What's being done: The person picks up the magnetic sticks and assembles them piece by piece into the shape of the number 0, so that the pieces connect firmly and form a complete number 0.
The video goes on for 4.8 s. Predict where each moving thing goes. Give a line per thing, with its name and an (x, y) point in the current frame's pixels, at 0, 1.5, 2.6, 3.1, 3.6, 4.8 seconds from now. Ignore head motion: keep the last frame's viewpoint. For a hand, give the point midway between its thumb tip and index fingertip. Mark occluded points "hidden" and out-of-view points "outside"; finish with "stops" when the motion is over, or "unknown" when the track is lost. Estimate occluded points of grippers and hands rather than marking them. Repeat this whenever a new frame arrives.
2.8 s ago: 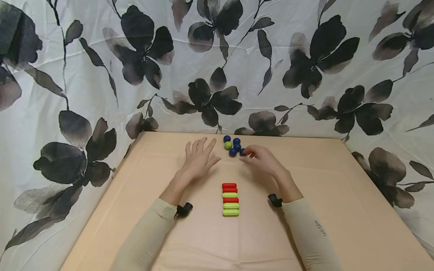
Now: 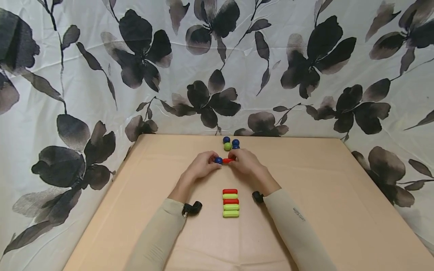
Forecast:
left hand: (219, 163) (219, 161) (221, 158) (220, 154) (231, 188) (233, 187)
right hand: (227, 162) (237, 156) (234, 159) (233, 159) (233, 159) (238, 158)

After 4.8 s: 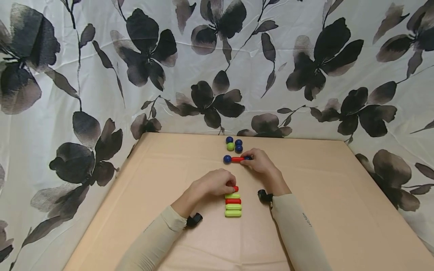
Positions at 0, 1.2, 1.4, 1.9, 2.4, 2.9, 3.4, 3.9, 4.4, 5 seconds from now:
red magnetic stick: (233, 189) (218, 173) (218, 173) (221, 174) stops
green magnetic ball: (231, 147) (231, 147) (231, 147) (231, 147) (231, 147) (231, 147) (231, 147) (230, 149) (217, 148) (216, 170)
left hand: (233, 191) (218, 174) (219, 173) (222, 174) (222, 173) (220, 170) (227, 148) (230, 149) (218, 146) (217, 172)

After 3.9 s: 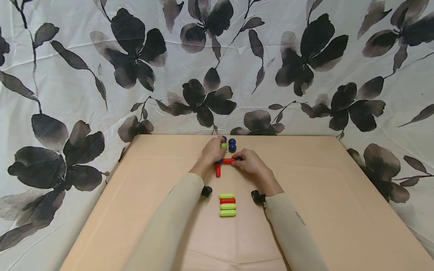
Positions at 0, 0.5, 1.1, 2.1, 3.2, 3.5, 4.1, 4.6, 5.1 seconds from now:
green magnetic ball: (224, 145) (212, 145) (212, 167) (217, 182) (218, 180) (219, 180) (219, 175) (219, 179) (218, 179)
left hand: (224, 145) (212, 143) (213, 169) (218, 185) (220, 184) (221, 184) (221, 179) (220, 183) (220, 182)

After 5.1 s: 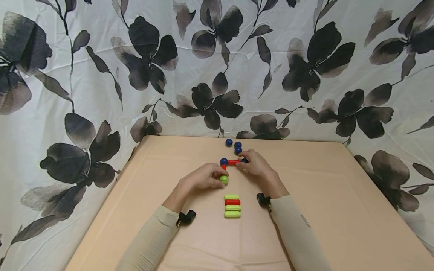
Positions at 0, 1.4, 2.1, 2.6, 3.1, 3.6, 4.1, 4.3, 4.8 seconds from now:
green magnetic stick: (232, 197) (238, 180) (240, 175) (241, 176) (241, 174) (245, 170) stops
right hand: (236, 160) (238, 183) (239, 177) (239, 177) (239, 174) (244, 172) stops

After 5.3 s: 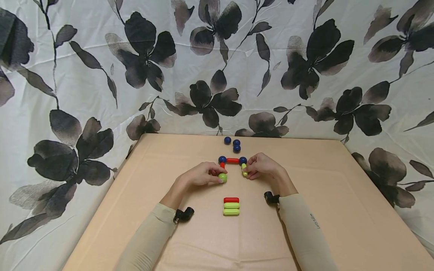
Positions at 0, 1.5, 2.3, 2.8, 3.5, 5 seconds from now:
blue magnetic ball: (237, 148) (237, 147) (242, 144) (244, 150) (247, 158) (247, 176)
right hand: (244, 170) (234, 148) (238, 143) (241, 150) (245, 159) (244, 178)

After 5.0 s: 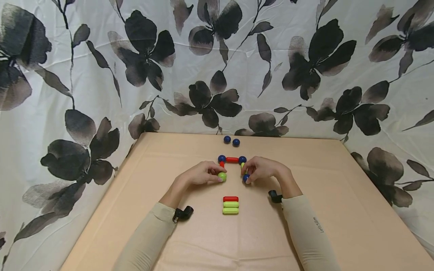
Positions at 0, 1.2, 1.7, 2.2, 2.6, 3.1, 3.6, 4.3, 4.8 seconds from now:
red magnetic stick: (231, 199) (231, 199) (231, 199) (231, 199) (231, 199) (231, 199) (231, 199) (229, 197) (219, 188)
left hand: (223, 177) (221, 179) (222, 178) (221, 179) (221, 180) (221, 176) (231, 192) (228, 201) (221, 187)

